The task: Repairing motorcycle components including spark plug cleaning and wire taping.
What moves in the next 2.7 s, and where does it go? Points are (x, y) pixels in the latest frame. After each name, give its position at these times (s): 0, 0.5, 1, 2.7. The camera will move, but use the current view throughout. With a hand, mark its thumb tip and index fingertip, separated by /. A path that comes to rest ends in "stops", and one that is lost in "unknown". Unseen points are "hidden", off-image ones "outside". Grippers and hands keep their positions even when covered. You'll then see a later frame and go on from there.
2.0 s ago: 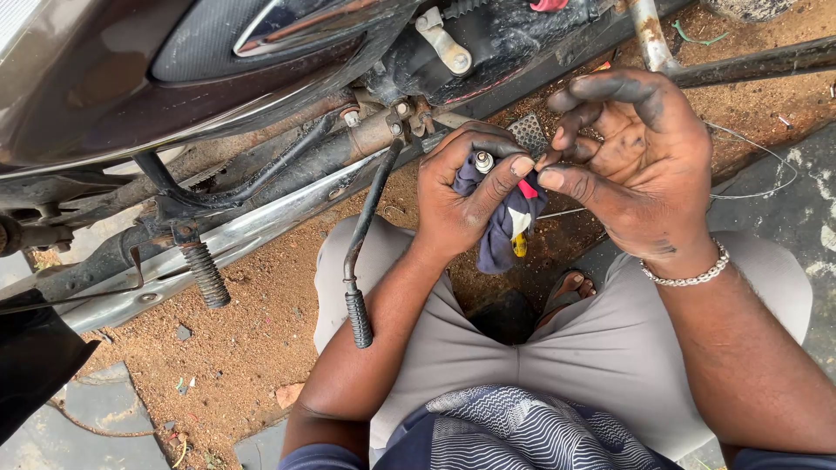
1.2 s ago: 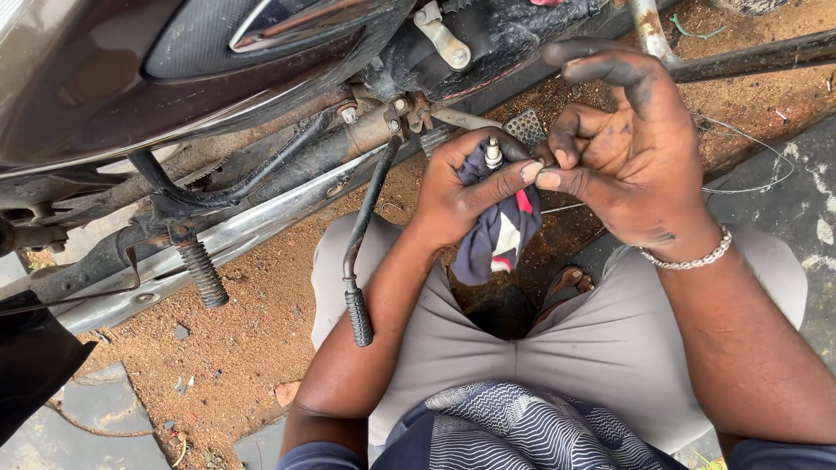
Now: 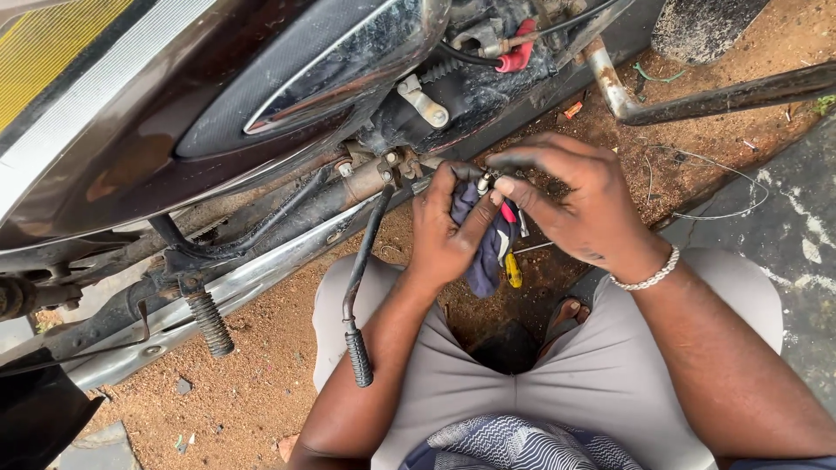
spark plug: (485, 184) (494, 186) (463, 170) (467, 172)
navy rag with red and white patches: (486, 242) (486, 253) (479, 245) (459, 223)
left hand: (498, 194)/(480, 181) (494, 201)/(497, 187) (444, 194)/(451, 187) (468, 185)/(459, 163)
right hand: (501, 189)/(499, 160) (508, 180)/(507, 167) (501, 178)/(513, 135) outside

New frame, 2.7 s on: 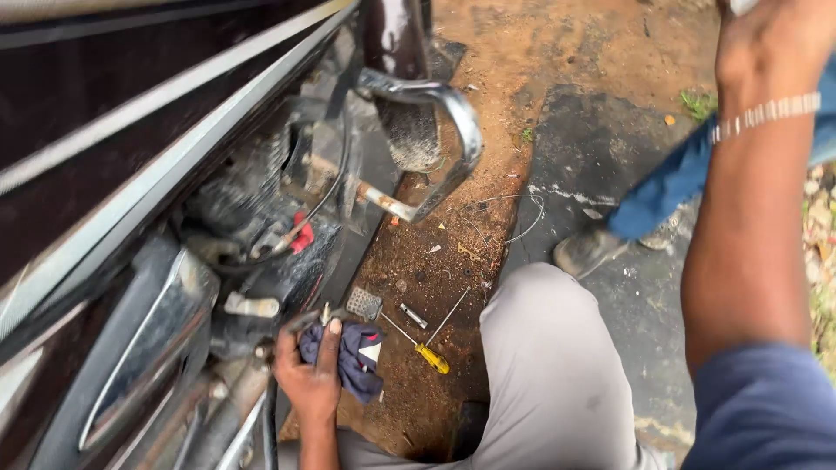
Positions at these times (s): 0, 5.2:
spark plug: (325, 316) (359, 323)
navy rag with red and white patches: (350, 356) (387, 366)
left hand: (333, 324)/(315, 315) (370, 332)/(353, 337)

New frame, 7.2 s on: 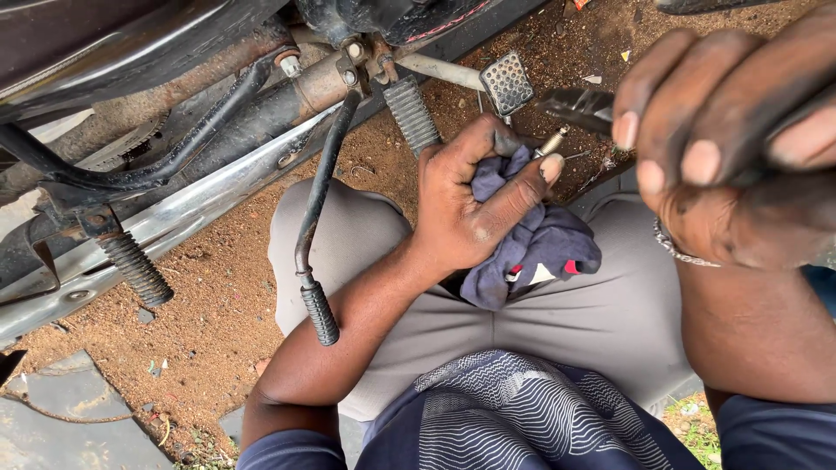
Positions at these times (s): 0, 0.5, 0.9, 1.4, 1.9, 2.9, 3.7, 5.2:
spark plug: (553, 142) (552, 140) (551, 140) (549, 140) (548, 140) (552, 161) stops
navy rag with red and white patches: (534, 242) (530, 242) (530, 242) (529, 243) (527, 243) (528, 260) (525, 255) (518, 204)
black-handled pliers: (598, 114) (589, 115) (598, 99) (614, 87) (605, 86) (775, 168) (736, 213) (685, 56)
left hand: (552, 168)/(517, 171) (551, 167)/(518, 176) (549, 164)/(520, 168) (548, 165)/(519, 173) (545, 166)/(517, 172) (550, 179)/(525, 185) (548, 178)/(523, 185) (542, 189)/(512, 178)
right hand: (788, 254)/(721, 190) (744, 247)/(716, 202) (764, 278)/(727, 213) (753, 238)/(724, 193) (732, 253)/(717, 195) (772, 241)/(707, 168) (725, 267)/(682, 196) (641, 78)/(662, 51)

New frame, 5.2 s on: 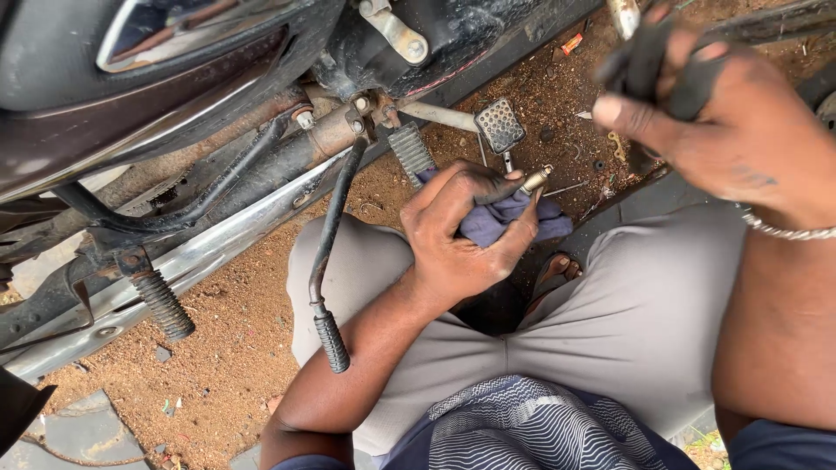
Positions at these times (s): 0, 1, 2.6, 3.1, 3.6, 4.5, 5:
spark plug: (534, 180) (531, 179) (514, 153) (503, 137) hidden hidden hidden
navy rag with red and white patches: (509, 219) (523, 252) (492, 206) (490, 193) (493, 195) (488, 202) (487, 206)
black-handled pliers: (647, 85) (767, 149) hidden hidden hidden hidden hidden
left hand: (530, 205)/(502, 196) (536, 205)/(508, 189) (510, 152)/(488, 108) (497, 142)/(483, 129) (504, 141)/(487, 133) (501, 148)/(484, 141) (499, 151)/(484, 141)
right hand: (609, 104)/(628, 81) outside/(809, 74) outside unknown

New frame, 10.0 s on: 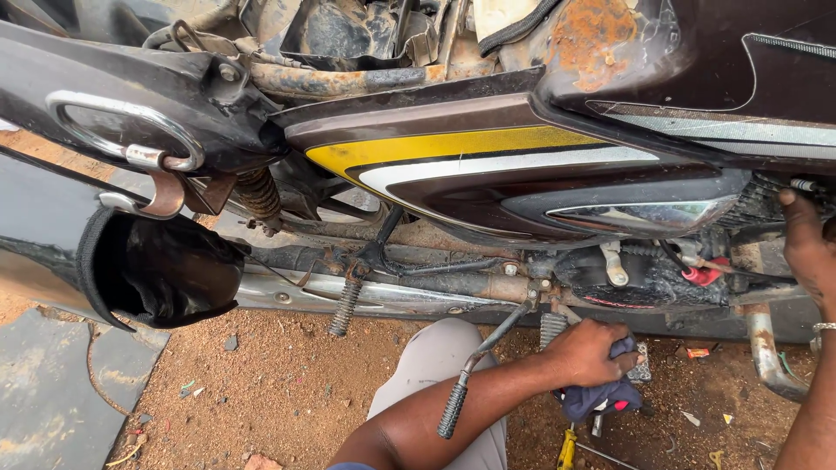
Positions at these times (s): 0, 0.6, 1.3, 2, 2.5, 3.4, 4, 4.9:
right hand: (795, 212)/(785, 210) (796, 203)/(788, 207) (797, 193)/(784, 204) (799, 207)/(798, 217) (803, 221)/(828, 241) (804, 207)/(830, 217) (806, 210)/(828, 217) (804, 218)/(832, 221)

